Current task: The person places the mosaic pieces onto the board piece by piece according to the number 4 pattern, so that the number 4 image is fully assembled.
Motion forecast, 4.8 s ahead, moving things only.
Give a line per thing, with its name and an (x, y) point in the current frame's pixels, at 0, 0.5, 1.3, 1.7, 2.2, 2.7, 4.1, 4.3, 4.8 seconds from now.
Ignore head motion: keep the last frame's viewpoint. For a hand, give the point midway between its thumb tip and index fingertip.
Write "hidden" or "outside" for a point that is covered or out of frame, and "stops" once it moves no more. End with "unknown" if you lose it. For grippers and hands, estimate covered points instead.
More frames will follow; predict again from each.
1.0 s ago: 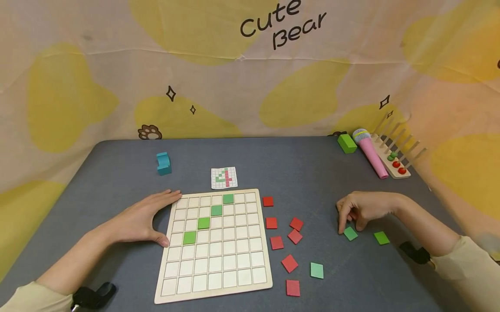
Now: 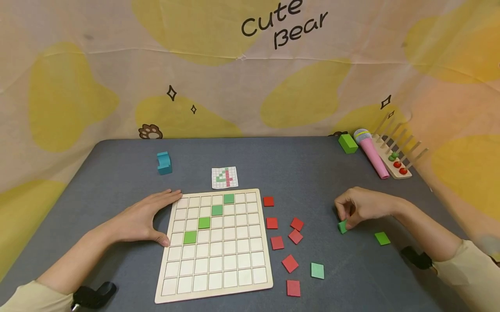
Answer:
green square tile: (343, 227) (310, 217) (247, 211) (219, 209) (189, 214) (181, 235) (188, 253) stops
right hand: (344, 225) (306, 219) (243, 212) (215, 210) (184, 215) (176, 233) (185, 251) (183, 247) (208, 209)

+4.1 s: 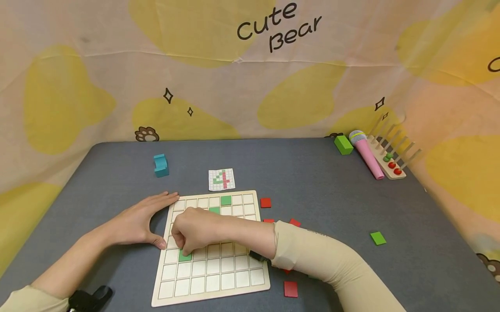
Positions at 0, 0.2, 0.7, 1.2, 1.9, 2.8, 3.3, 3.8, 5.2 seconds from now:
lime green square tile: (378, 237) (378, 237) (378, 237) (378, 237) (378, 237) (378, 237) (374, 239) (368, 236) (300, 210)
right hand: (182, 253) (180, 249) (205, 211) (250, 200) (296, 234) (374, 235) (373, 239) (363, 233) (296, 211)

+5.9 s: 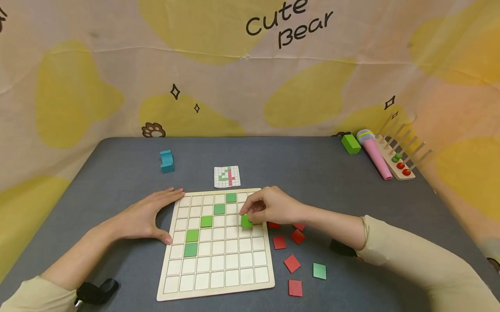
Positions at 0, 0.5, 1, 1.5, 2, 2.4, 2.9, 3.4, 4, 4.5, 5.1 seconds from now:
lime green square tile: (247, 222) (225, 230) (205, 240) (205, 243) (204, 249) stops
right hand: (243, 218) (223, 225) (204, 234) (204, 237) (203, 244) (203, 237) (237, 228) (280, 237) (313, 265) (322, 272) (320, 270)

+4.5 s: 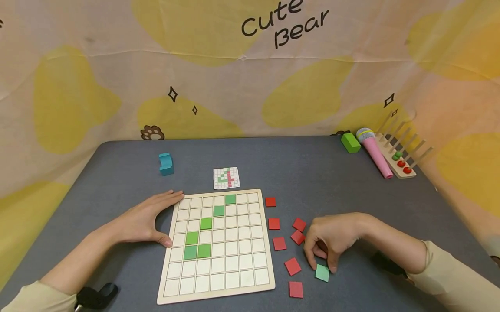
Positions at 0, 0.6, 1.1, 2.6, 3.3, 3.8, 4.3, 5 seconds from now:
green square tile: (322, 273) (324, 273) (276, 238) (209, 245) (218, 249) stops
right hand: (322, 273) (320, 271) (276, 238) (203, 244) (215, 246) (215, 247) (214, 246) (245, 201)

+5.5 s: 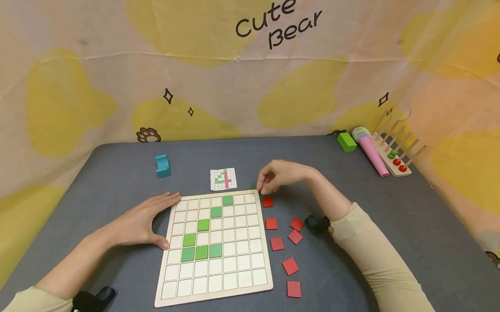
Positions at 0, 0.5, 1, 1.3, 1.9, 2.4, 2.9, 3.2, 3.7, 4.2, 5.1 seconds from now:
red square tile: (268, 202) (268, 202) (267, 202) (267, 202) (268, 201) (266, 198) (249, 197) (235, 200) (227, 209) stops
right hand: (258, 193) (264, 197) (263, 203) (264, 203) (265, 203) (261, 198) (244, 196) (231, 197) (224, 205) (224, 208) (228, 207)

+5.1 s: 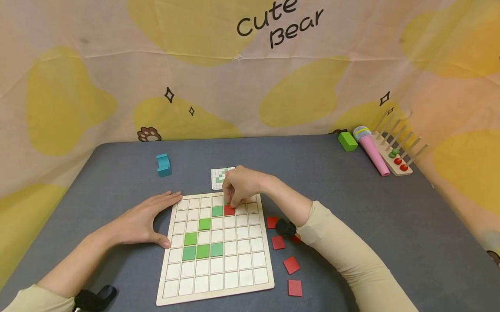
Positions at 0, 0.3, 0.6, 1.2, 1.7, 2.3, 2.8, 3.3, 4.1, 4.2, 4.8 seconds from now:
red square tile: (273, 223) (273, 223) (273, 223) (273, 223) (272, 223) (273, 223) (272, 220) (273, 218) (251, 209) (250, 209) (232, 211)
right hand: (229, 206) (246, 204) (261, 209) (268, 217) (270, 221) (270, 224) (272, 221) (272, 218) (247, 209) (245, 209) (229, 207)

